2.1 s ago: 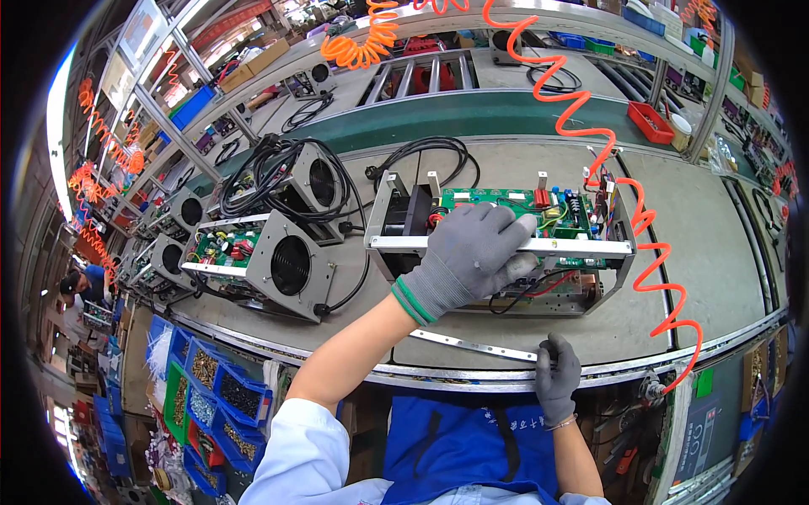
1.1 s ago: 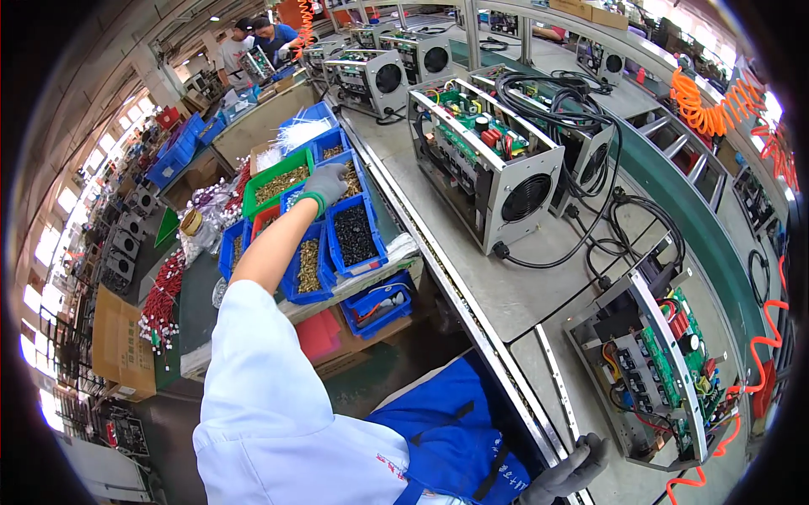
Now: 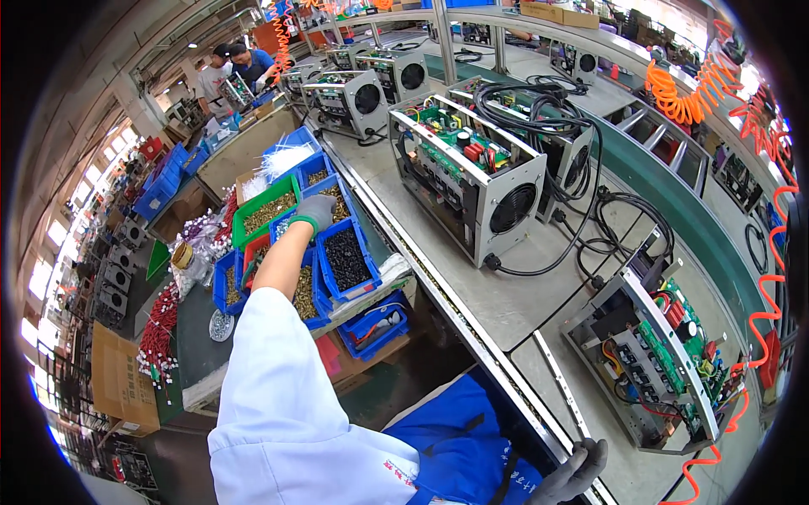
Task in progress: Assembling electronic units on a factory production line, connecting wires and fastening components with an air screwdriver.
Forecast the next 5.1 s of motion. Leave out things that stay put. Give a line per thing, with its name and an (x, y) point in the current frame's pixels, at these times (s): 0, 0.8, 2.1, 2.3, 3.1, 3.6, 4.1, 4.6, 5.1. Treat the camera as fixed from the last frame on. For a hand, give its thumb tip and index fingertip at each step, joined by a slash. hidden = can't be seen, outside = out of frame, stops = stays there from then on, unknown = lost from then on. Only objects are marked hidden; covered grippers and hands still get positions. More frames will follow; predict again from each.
small brass screw: hidden hidden hidden (689, 293) (645, 325) (642, 317) hidden hidden hidden
small brass screw: hidden hidden hidden hidden hidden hidden hidden (633, 368) (670, 428)
left hand: (326, 215)/(329, 213) (505, 386)/(513, 379) (676, 272)/(672, 287) (681, 290)/(670, 297) (664, 319)/(655, 310) (663, 319)/(656, 310) (664, 315)/(660, 308) (630, 387)/(661, 362) (670, 404)/(700, 378)
right hand: (585, 448)/(600, 439) (527, 410)/(541, 388) (680, 302)/(691, 295) (683, 305)/(694, 294) (638, 346)/(651, 334) (636, 336)/(649, 324) (645, 327)/(670, 322) (617, 403)/(640, 377) (657, 437)/(669, 432)

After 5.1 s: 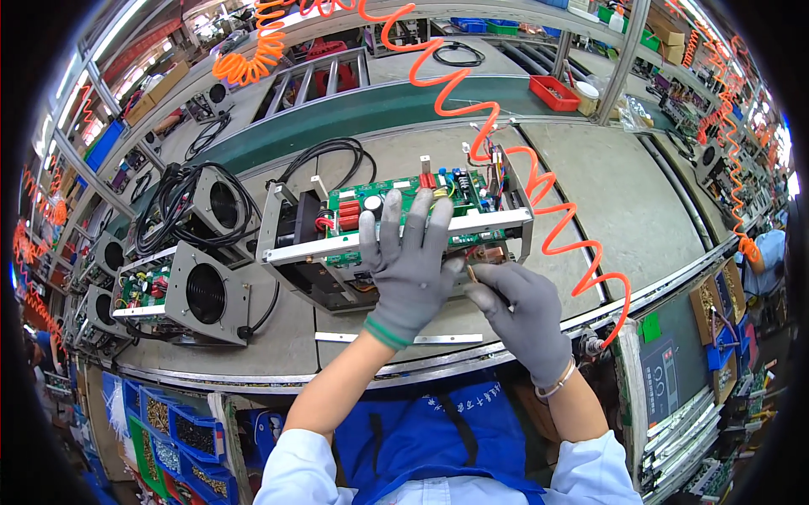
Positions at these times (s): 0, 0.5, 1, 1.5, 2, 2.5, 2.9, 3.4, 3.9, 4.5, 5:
grey air screwdriver with orange coiled hose: (590, 343) (590, 343) (590, 343) (590, 343) (590, 343) (599, 338) (574, 337) (528, 289) (525, 294) (525, 316) (469, 405)
small brass screw: (471, 273) (451, 245) (446, 241) hidden hidden hidden hidden hidden hidden hidden hidden
left hand: (455, 255)/(445, 212) (448, 237)/(435, 207) unknown
right hand: (468, 293)/(477, 275) (449, 261)/(456, 247) (444, 253)/(451, 247) (444, 243)/(462, 259) (590, 374)/(626, 351) (582, 342)/(595, 322) (582, 334)/(596, 277) (493, 294)/(500, 244) (494, 292)/(502, 275) (480, 318)/(492, 309) (444, 405)/(471, 348)

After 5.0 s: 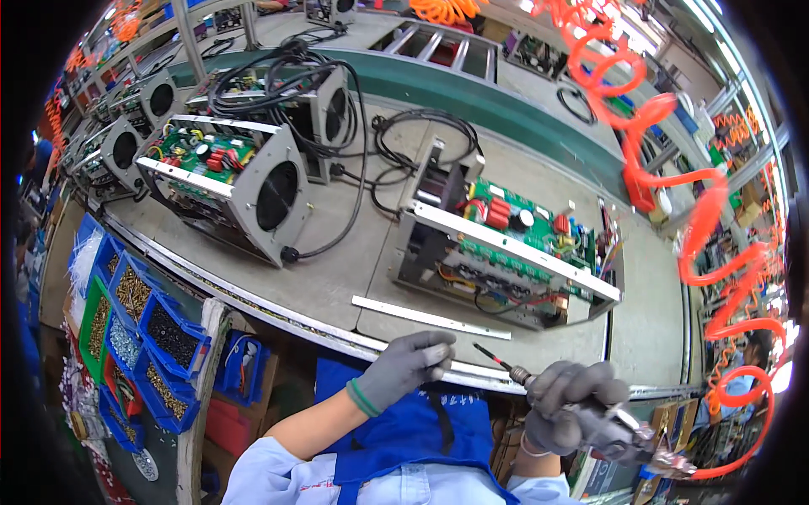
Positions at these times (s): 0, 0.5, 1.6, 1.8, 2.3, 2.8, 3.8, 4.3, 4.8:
grey air screwdriver with orange coiled hose: (592, 420) (590, 393) (650, 304) (645, 242) (622, 179) (593, 106) (514, 58) (517, 63) (520, 51)
left hand: (442, 344)/(455, 343) (439, 329)/(452, 343) (466, 237)/(391, 165) (469, 240)/(424, 167) (477, 243)/(435, 174) (477, 240)/(436, 175) (476, 243)/(432, 175) (477, 242)/(431, 176) (443, 239)/(418, 219)
right hand: (563, 417)/(604, 381) (578, 407)/(617, 359) (666, 301)/(705, 230) (649, 231)/(679, 154) (586, 148)/(593, 74) (534, 75)/(534, 46) (477, 24)/(467, 26) (483, 42)/(473, 29) (482, 32)/(476, 20)

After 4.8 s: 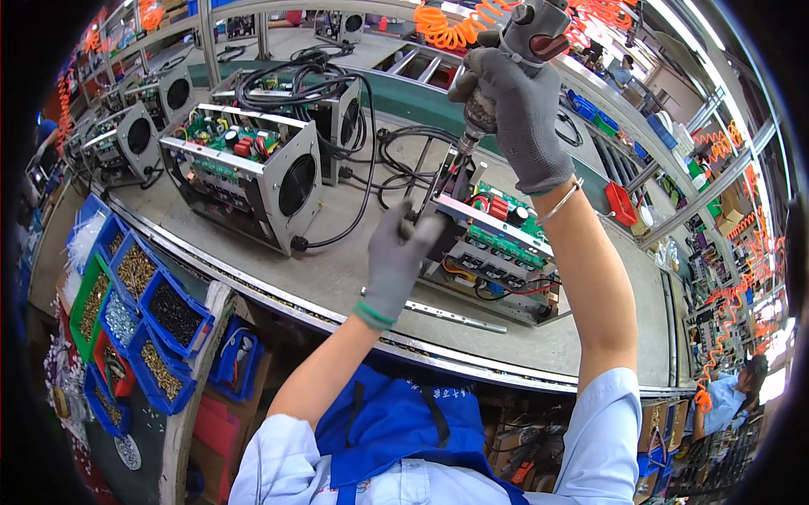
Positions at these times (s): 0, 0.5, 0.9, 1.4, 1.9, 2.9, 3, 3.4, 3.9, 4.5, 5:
grey air screwdriver with orange coiled hose: (506, 69) (625, 302) (637, 388) (642, 383) (658, 392) (638, 413) (626, 412) (648, 391) (668, 368) (646, 371) (619, 376)
red and black wire with white connector: hidden hidden hidden hidden hidden (562, 189) (539, 199) (554, 201) stops
left hand: (438, 229)/(415, 214) (436, 323)/(452, 313) (494, 338)/(500, 346) (527, 318)/(525, 334) (550, 310)/(546, 338) (567, 219)/(553, 204) (543, 206)/(536, 176) (506, 286)/(533, 268) (445, 367)/(453, 356) (544, 353)/(540, 346) (495, 347)/(496, 359)
right hand: (479, 53)/(474, 44) (599, 296)/(617, 248) (620, 393)/(652, 358) (630, 386)/(667, 353) (655, 396)/(689, 373) (630, 392)/(644, 389) (615, 388)/(627, 387) (632, 369)/(639, 364) (656, 355)/(668, 357) (658, 362)/(665, 345) (619, 373)/(632, 350)

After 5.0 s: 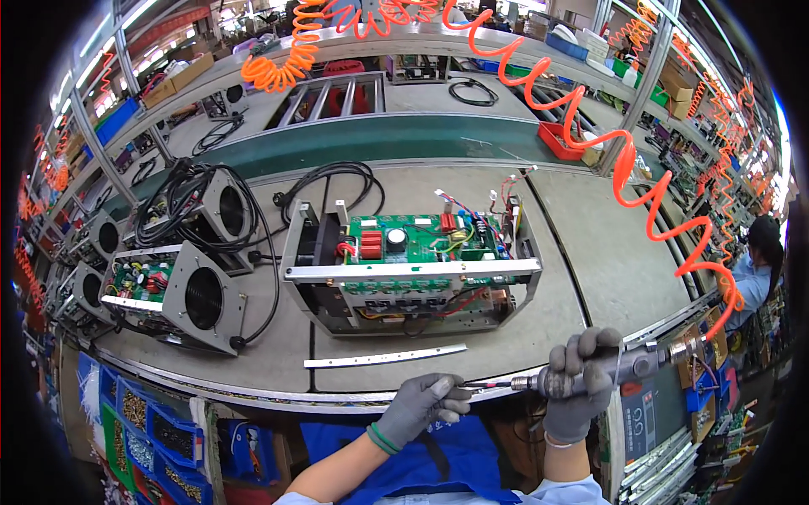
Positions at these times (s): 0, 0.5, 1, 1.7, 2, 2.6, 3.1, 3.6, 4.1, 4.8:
grey air screwdriver with orange coiled hose: (597, 372) (599, 401) (604, 401) (670, 403) (685, 404) (686, 192) (634, 156) (573, 123) (586, 126) (614, 142)
left hand: (447, 376)/(462, 382) (448, 373)/(462, 373) (455, 364)/(472, 373) (509, 296)/(513, 289) (523, 224)/(524, 216) (515, 250)/(518, 243) (524, 253)/(525, 248) (527, 259)/(527, 247) (525, 281)/(520, 264) (527, 281)/(524, 259)
right hand: (593, 371)/(606, 331) (590, 400)/(619, 356) (597, 404)/(627, 359) (677, 408)/(706, 370) (692, 402)/(719, 369) (677, 166)/(665, 128) (611, 142)/(600, 109) (547, 126)/(528, 100) (559, 126)/(545, 99) (592, 127)/(585, 107)

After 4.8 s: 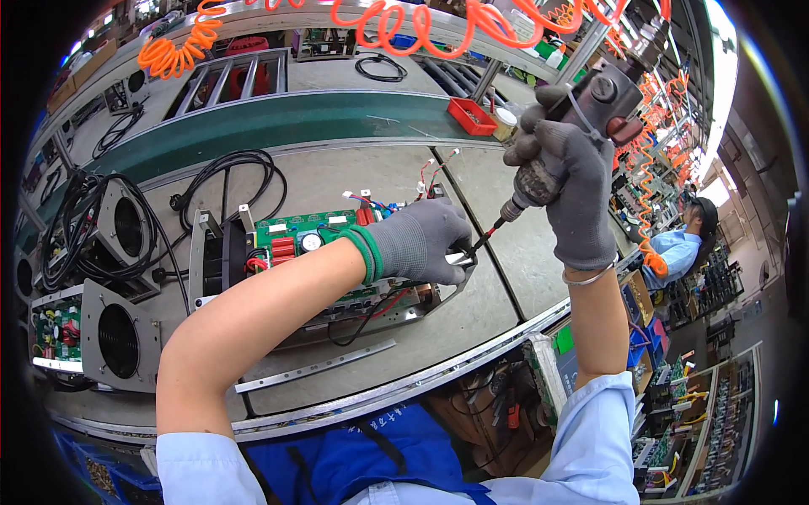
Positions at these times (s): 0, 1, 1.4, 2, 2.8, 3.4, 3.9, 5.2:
grey air screwdriver with orange coiled hose: (569, 141) (550, 89) (551, 289) (400, 418) (390, 413) (360, 421) (366, 430) (479, 402)
left hand: (457, 275)/(451, 251) (445, 255)/(442, 230) (426, 247)/(431, 212) (378, 422)/(367, 402) unknown
right hand: (549, 124)/(538, 99) (534, 69)/(521, 58) (519, 311)/(505, 256) (385, 428)/(371, 379) (385, 422)/(361, 405) (367, 446)/(340, 403) (370, 449)/(343, 407) (493, 425)/(456, 373)

